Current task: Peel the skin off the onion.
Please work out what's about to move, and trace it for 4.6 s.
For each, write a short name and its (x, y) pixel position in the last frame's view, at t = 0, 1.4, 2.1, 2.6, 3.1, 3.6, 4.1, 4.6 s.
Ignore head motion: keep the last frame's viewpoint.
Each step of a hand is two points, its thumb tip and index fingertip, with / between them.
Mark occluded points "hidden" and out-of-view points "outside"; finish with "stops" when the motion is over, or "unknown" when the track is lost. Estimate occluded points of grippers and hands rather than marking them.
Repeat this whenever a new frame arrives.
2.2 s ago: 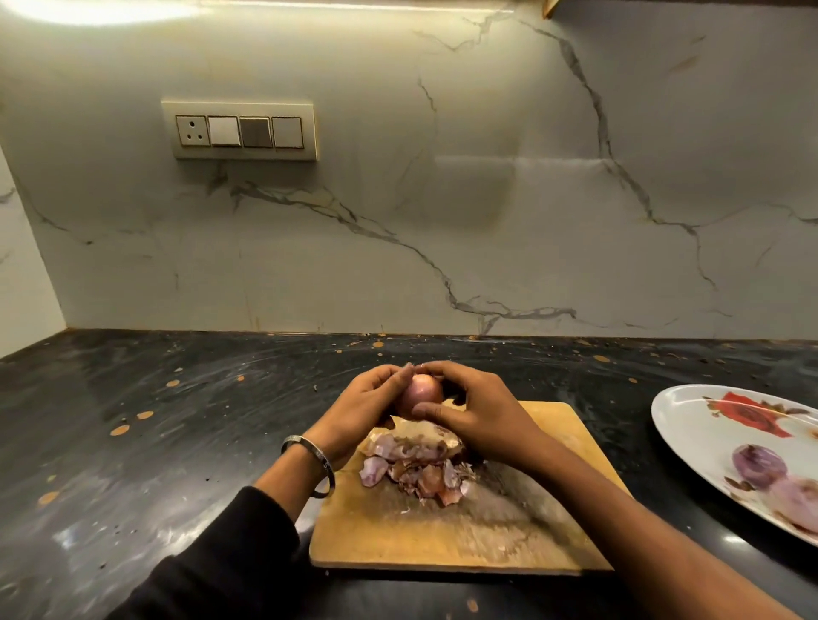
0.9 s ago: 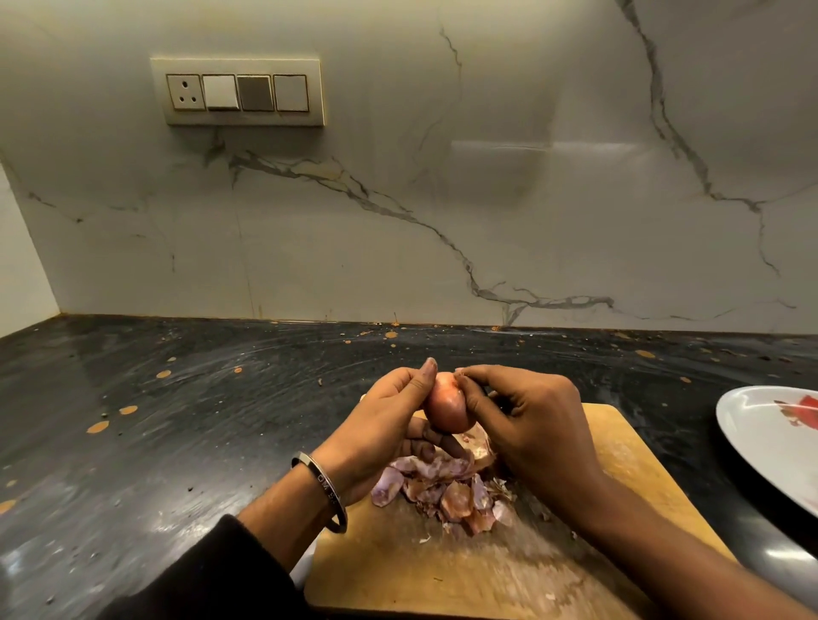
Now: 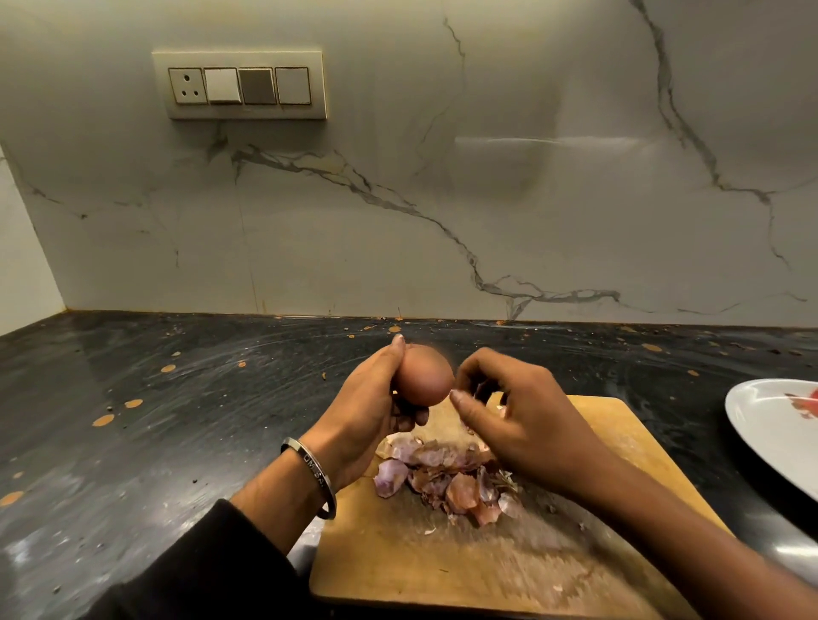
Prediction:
small red onion: (423, 376) (444, 372) (441, 371) (443, 376) (457, 395) (427, 368) (438, 375) (442, 391)
left hand: (403, 339)/(433, 358) (425, 337)/(451, 361) (426, 336)/(453, 361) (428, 350)/(463, 351) (452, 374)/(471, 367) (406, 338)/(439, 355) (418, 345)/(450, 347) (428, 347)/(460, 363)
right hand: (449, 394)/(462, 397) (474, 360)/(476, 391) (469, 375)/(470, 352) (467, 382)/(466, 369) (493, 385)/(482, 382) (461, 397)/(445, 391) (459, 378)/(457, 353) (459, 387)/(458, 372)

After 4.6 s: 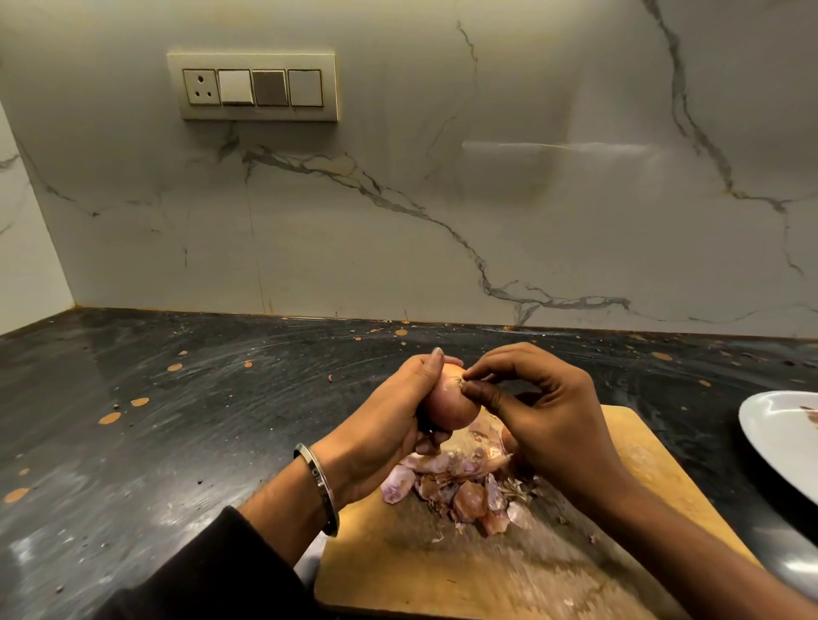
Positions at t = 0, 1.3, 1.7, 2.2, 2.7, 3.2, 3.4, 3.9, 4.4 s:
small red onion: (451, 396) (462, 394) (444, 392) (458, 393) (453, 382) (461, 379) (455, 385) (460, 386) (466, 387)
left hand: (438, 351)/(470, 368) (439, 358)/(467, 365) (441, 355)/(462, 368) (445, 357)/(470, 362) (436, 354)/(453, 356) (436, 371)/(453, 354) (428, 383)/(454, 360) (434, 375)/(450, 366) (434, 373)/(434, 372)
right hand: (469, 393)/(468, 377) (500, 365)/(493, 370) (469, 377)/(467, 378) (507, 369)/(500, 371) (452, 407)/(460, 351) (466, 408)/(469, 339) (455, 419)/(463, 344) (459, 413)/(466, 348) (449, 410)/(473, 359)

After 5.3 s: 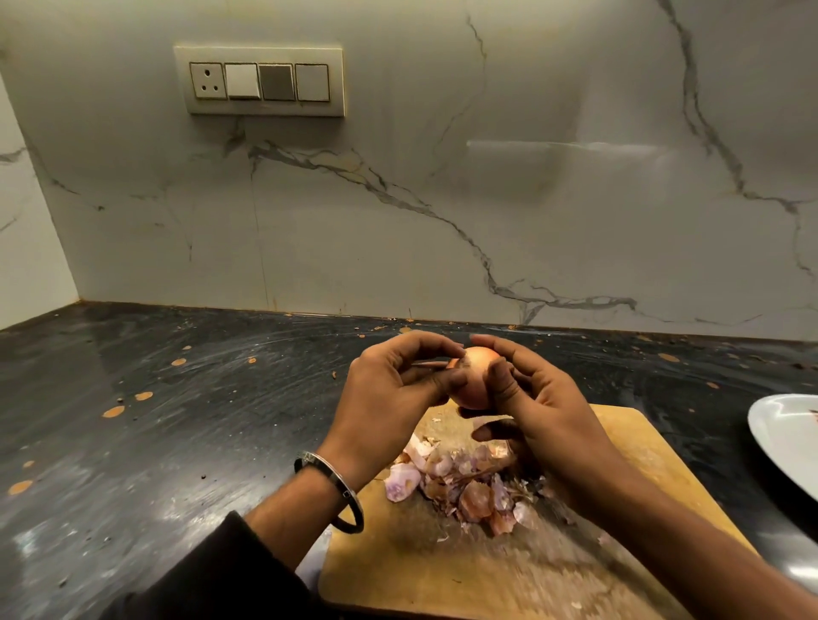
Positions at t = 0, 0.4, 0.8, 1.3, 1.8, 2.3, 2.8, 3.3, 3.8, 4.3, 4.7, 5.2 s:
small red onion: (478, 378) (474, 385) (475, 382) (473, 385) (470, 386) (472, 385) (479, 380) (491, 361) (484, 373) (481, 382) (477, 377) (472, 378)
left hand: (457, 377)/(459, 355) (447, 378)/(451, 366) (450, 376)/(454, 369) (448, 372)/(456, 375) (448, 366)/(458, 354) (446, 366)/(453, 370) (446, 355)/(453, 358) (456, 367)/(457, 395) (457, 371)/(460, 349) (454, 373)/(458, 361) (444, 364)/(451, 353) (441, 361)/(451, 358)
right hand: (491, 368)/(473, 341) (481, 379)/(465, 344) (485, 370)/(468, 347) (489, 361)/(465, 353) (496, 352)/(460, 373) (496, 351)/(459, 370) (509, 342)/(475, 363) (519, 340)/(490, 341) (504, 349)/(478, 341) (485, 366)/(477, 352) (484, 370)/(476, 347) (479, 375)/(471, 349)

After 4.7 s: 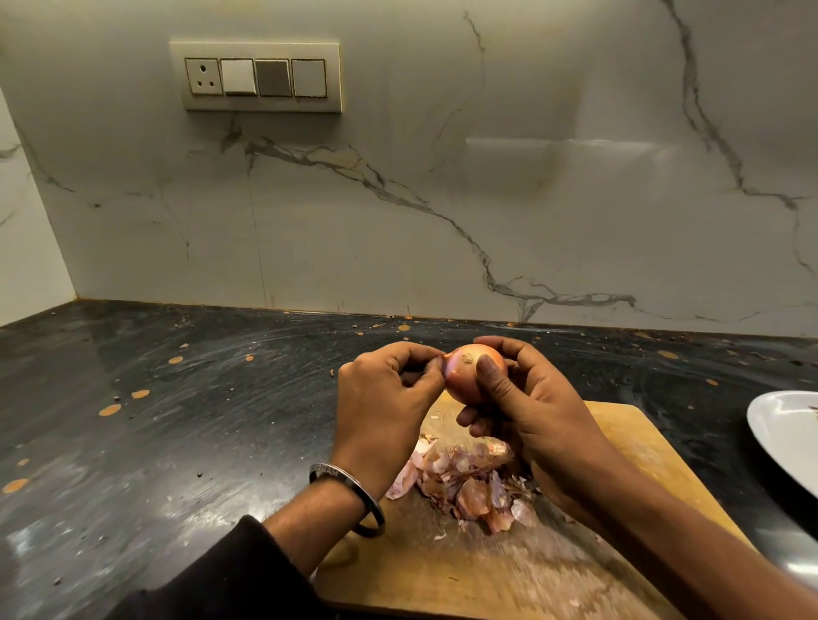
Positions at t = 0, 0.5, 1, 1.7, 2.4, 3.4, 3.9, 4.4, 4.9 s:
left hand: (441, 361)/(448, 350) (438, 358)/(448, 355) (441, 354)/(445, 348) (431, 354)/(437, 357) (431, 363)/(444, 359) (457, 387)/(462, 381) (463, 380)/(455, 358) (461, 389)/(458, 378) (470, 383)/(460, 366)
right hand: (481, 367)/(474, 344) (476, 372)/(468, 346) (472, 373)/(467, 342) (469, 386)/(457, 349) (478, 379)/(458, 345) (503, 352)/(473, 343) (500, 344)/(465, 367) (486, 348)/(459, 380) (491, 344)/(462, 379)

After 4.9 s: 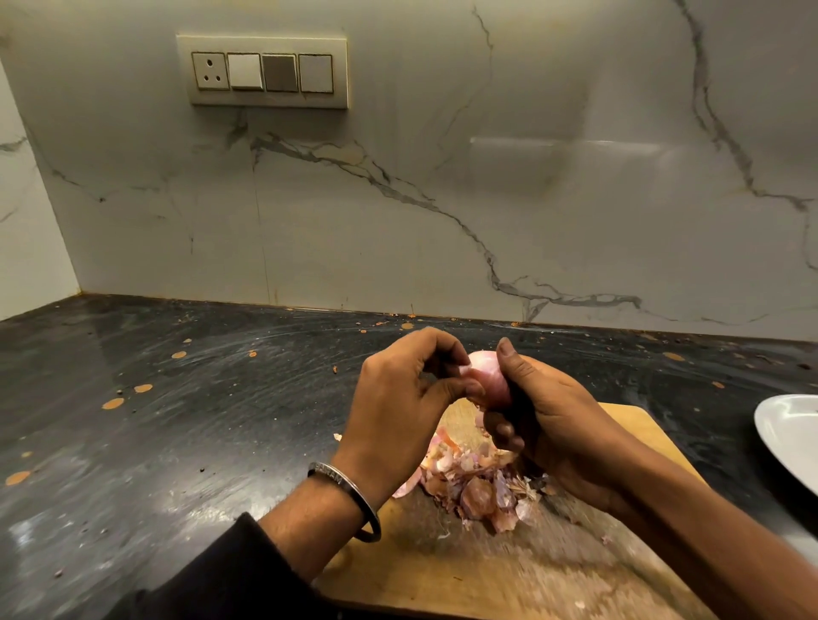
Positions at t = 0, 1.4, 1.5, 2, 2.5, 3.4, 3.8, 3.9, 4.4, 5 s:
small red onion: (487, 380) (491, 373) (492, 371) (492, 374) (494, 375) (495, 376) (495, 376) (496, 373) (514, 355) (492, 364)
left hand: (476, 381)/(466, 363) (475, 378)/(473, 371) (481, 377)/(473, 364) (476, 379)/(472, 367) (477, 382)/(474, 371) (465, 373)/(473, 368) (472, 376)/(479, 369) (473, 376)/(478, 369) (466, 358)/(459, 398) (466, 362)/(473, 347)
right hand: (498, 341)/(468, 377) (504, 335)/(467, 364) (510, 333)/(468, 363) (514, 332)/(464, 370) (517, 332)/(461, 376) (508, 329)/(452, 391) (510, 325)/(450, 392) (511, 324)/(449, 388) (536, 313)/(480, 355) (503, 343)/(465, 346)

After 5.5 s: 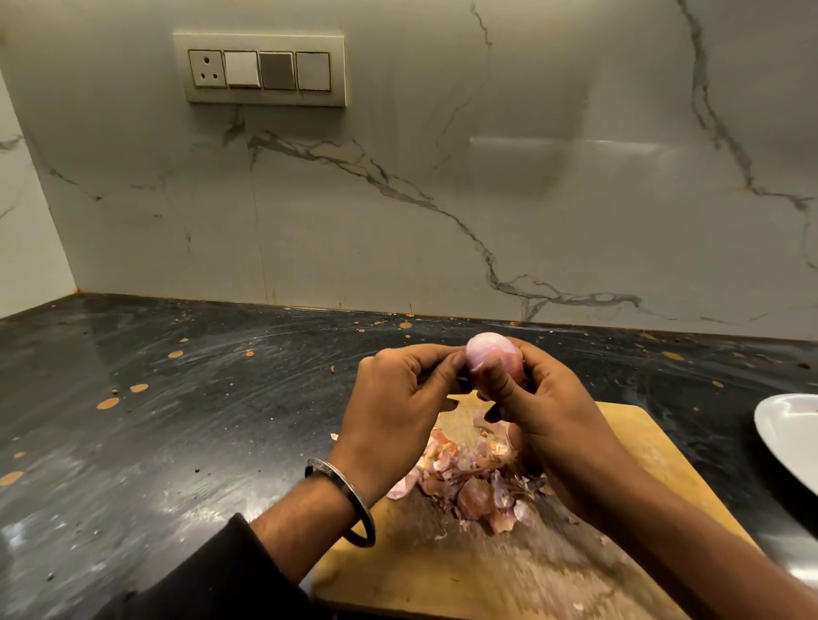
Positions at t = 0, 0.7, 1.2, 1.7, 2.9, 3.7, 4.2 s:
left hand: (463, 361)/(476, 347) (461, 360)/(465, 350) (454, 356)/(452, 356) (460, 359)/(459, 349) (453, 364)/(458, 355) (441, 361)/(450, 382) (453, 357)/(460, 345)
right hand: (486, 364)/(472, 342) (475, 383)/(476, 337) (463, 391)/(470, 347) (465, 394)/(473, 339) (469, 391)/(476, 335) (483, 374)/(479, 334) (501, 366)/(493, 334)

